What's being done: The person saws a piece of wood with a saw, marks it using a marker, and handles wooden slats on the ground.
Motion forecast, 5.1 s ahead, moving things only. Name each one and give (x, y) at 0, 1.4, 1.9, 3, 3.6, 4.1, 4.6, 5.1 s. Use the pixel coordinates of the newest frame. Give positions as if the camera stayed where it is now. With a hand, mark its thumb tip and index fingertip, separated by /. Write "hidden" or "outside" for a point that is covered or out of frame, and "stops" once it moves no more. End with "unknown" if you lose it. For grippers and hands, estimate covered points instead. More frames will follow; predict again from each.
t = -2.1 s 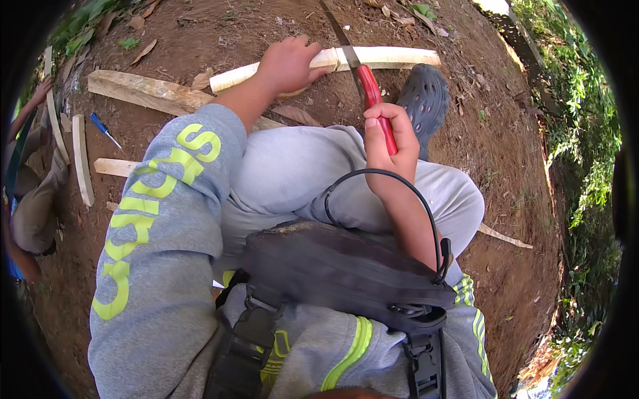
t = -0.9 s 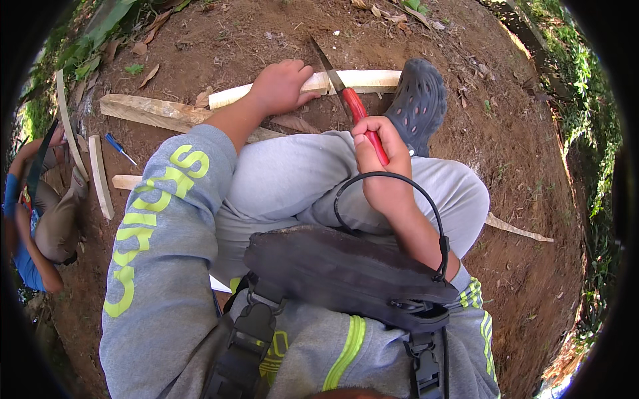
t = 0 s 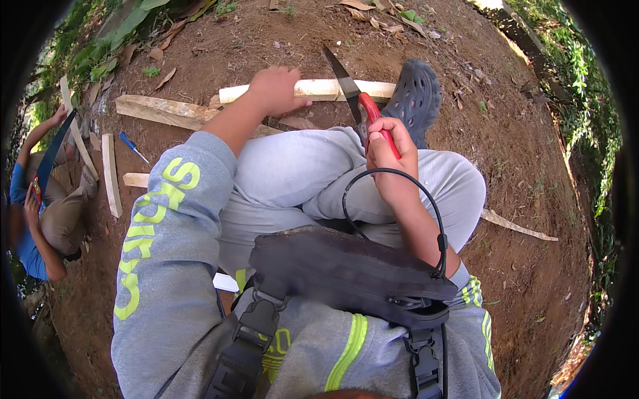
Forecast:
red-handled hand saw: (360, 100) (359, 110) (360, 123) (347, 90) (351, 100) (354, 85) (344, 84) (352, 98)
pale wooden slat: (316, 90) (307, 87) (304, 93) stops
left hand: (308, 100)/(291, 81) (248, 77)/(233, 84) (245, 83)/(230, 90) (254, 75)/(237, 83) (253, 74)/(238, 81) (254, 72)/(239, 80) (252, 74)/(237, 81) (272, 78)/(249, 83)
right hand: (373, 135)/(370, 132) (369, 139)/(366, 137) (372, 147)/(370, 145) (363, 94)/(361, 92) (368, 113)/(366, 112) (373, 105)/(372, 99) (350, 102)/(349, 100) (368, 112)/(368, 108)

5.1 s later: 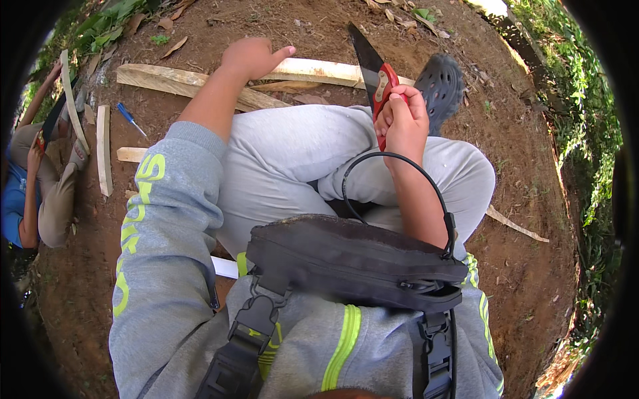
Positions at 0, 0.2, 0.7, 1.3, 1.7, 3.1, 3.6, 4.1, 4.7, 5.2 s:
red-handled hand saw: (379, 78) (385, 62) (376, 76) (387, 68) (384, 76) (427, 105) (409, 113) (405, 110) (401, 100) (414, 111)
pale wooden slat: (319, 71) (321, 70) (324, 71) (327, 81) (325, 83) (325, 70) stops
left hand: (292, 53)/(264, 57) (302, 78)/(281, 62) (305, 79)/(281, 65) (314, 87)/(281, 85) (305, 103)/(278, 88) (293, 87)/(276, 65) (294, 87)/(279, 65) (288, 83)/(275, 66) stops
right hand: (394, 93)/(394, 90) (397, 89)/(397, 84) (383, 93)/(383, 91) (399, 93)/(398, 88) (396, 98)/(395, 93) (480, 116)/(475, 112) (444, 135)/(443, 132) (438, 125)/(436, 121) (429, 110)/(427, 108) (445, 124)/(444, 124)

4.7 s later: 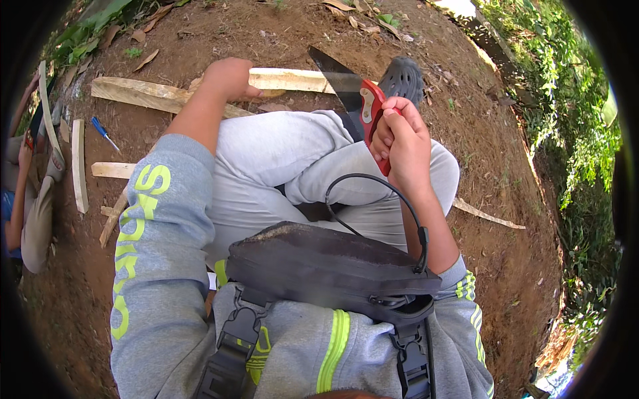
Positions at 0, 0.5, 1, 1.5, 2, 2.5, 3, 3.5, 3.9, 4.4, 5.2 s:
red-handled hand saw: (359, 102) (373, 111) (367, 98) (346, 82) (334, 64) (337, 53) (335, 60) (331, 55) (338, 71) (335, 63) (329, 53)
left hand: (258, 95)/(244, 76) (256, 93)/(244, 75) (257, 95)/(242, 76) (254, 92)/(243, 74) (250, 92)/(239, 74) (248, 92)/(243, 74) (245, 85)/(244, 72) stops
right hand: (386, 109)/(385, 108) (404, 121)/(402, 121) (390, 120)/(388, 117) (357, 97)/(354, 95) (341, 75)/(340, 71) (341, 66)/(338, 63) (348, 66)/(345, 64) (343, 59)/(339, 57) (348, 77)/(345, 76) (343, 69)/(341, 68) (339, 56)/(337, 55)

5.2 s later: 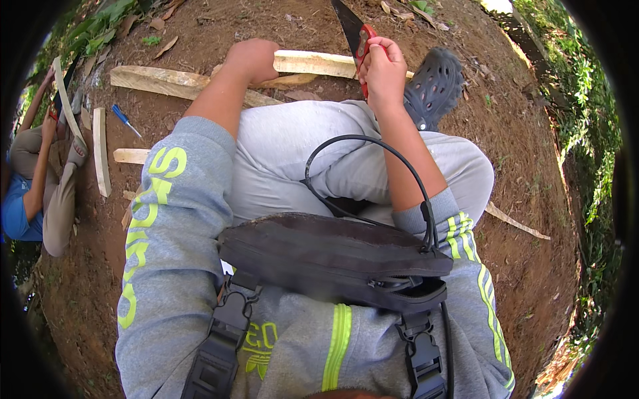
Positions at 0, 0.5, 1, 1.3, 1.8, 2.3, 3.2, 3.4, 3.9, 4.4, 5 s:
red-handled hand saw: (360, 40) (372, 52) (365, 44) (363, 37) (365, 43) (363, 41) (365, 42) (368, 48) (365, 37) (365, 41) (368, 47)
right hand: (372, 44)/(369, 42) (383, 57)/(381, 55) (376, 43)/(373, 41) (377, 37)/(373, 36) (378, 39)/(375, 38) (374, 39)/(372, 37) (378, 49)/(375, 47) (381, 53)/(377, 50) (375, 43)/(372, 41) (377, 46)/(375, 43) (379, 54)/(376, 52)

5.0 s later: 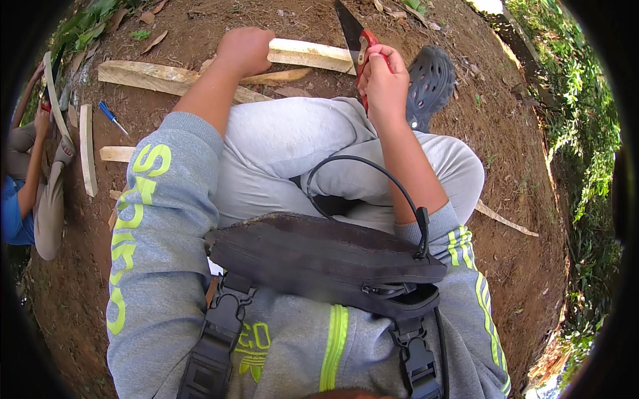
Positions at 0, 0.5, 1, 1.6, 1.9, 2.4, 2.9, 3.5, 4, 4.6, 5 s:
red-handled hand saw: (360, 44) (353, 29) (361, 49) (359, 45) (357, 44) (364, 52) (356, 34) (365, 54) (373, 58) (364, 39) (362, 35)
right hand: (372, 51)/(368, 49) (363, 38)/(361, 38) (378, 53)/(375, 51) (370, 53)/(366, 52) (369, 53)/(365, 51) (380, 61)/(376, 59) (371, 34)/(365, 37) (387, 66)/(384, 64) (397, 69)/(393, 65) (385, 47)/(381, 45) (377, 35)/(375, 42)

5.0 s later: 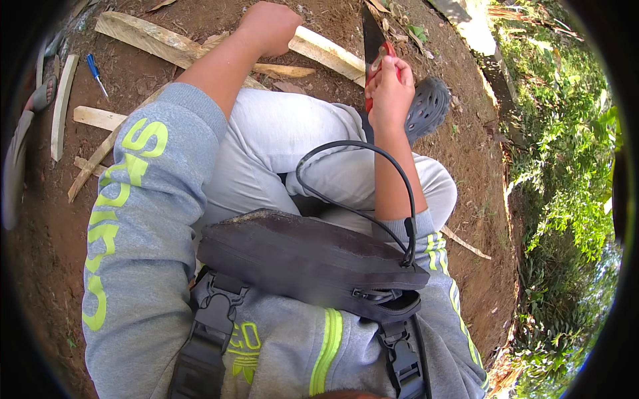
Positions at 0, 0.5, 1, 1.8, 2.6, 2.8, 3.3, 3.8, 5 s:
red-handled hand saw: (377, 52) (384, 67) (377, 56) (381, 61) (385, 71) (377, 60) (384, 86) (385, 89) (385, 91)
right hand: (391, 56)/(386, 61) (407, 79)/(402, 81) (394, 58)/(390, 61) (404, 67)/(396, 73) (413, 81)/(405, 87) (400, 69)/(392, 75) (415, 106)/(407, 108) stops

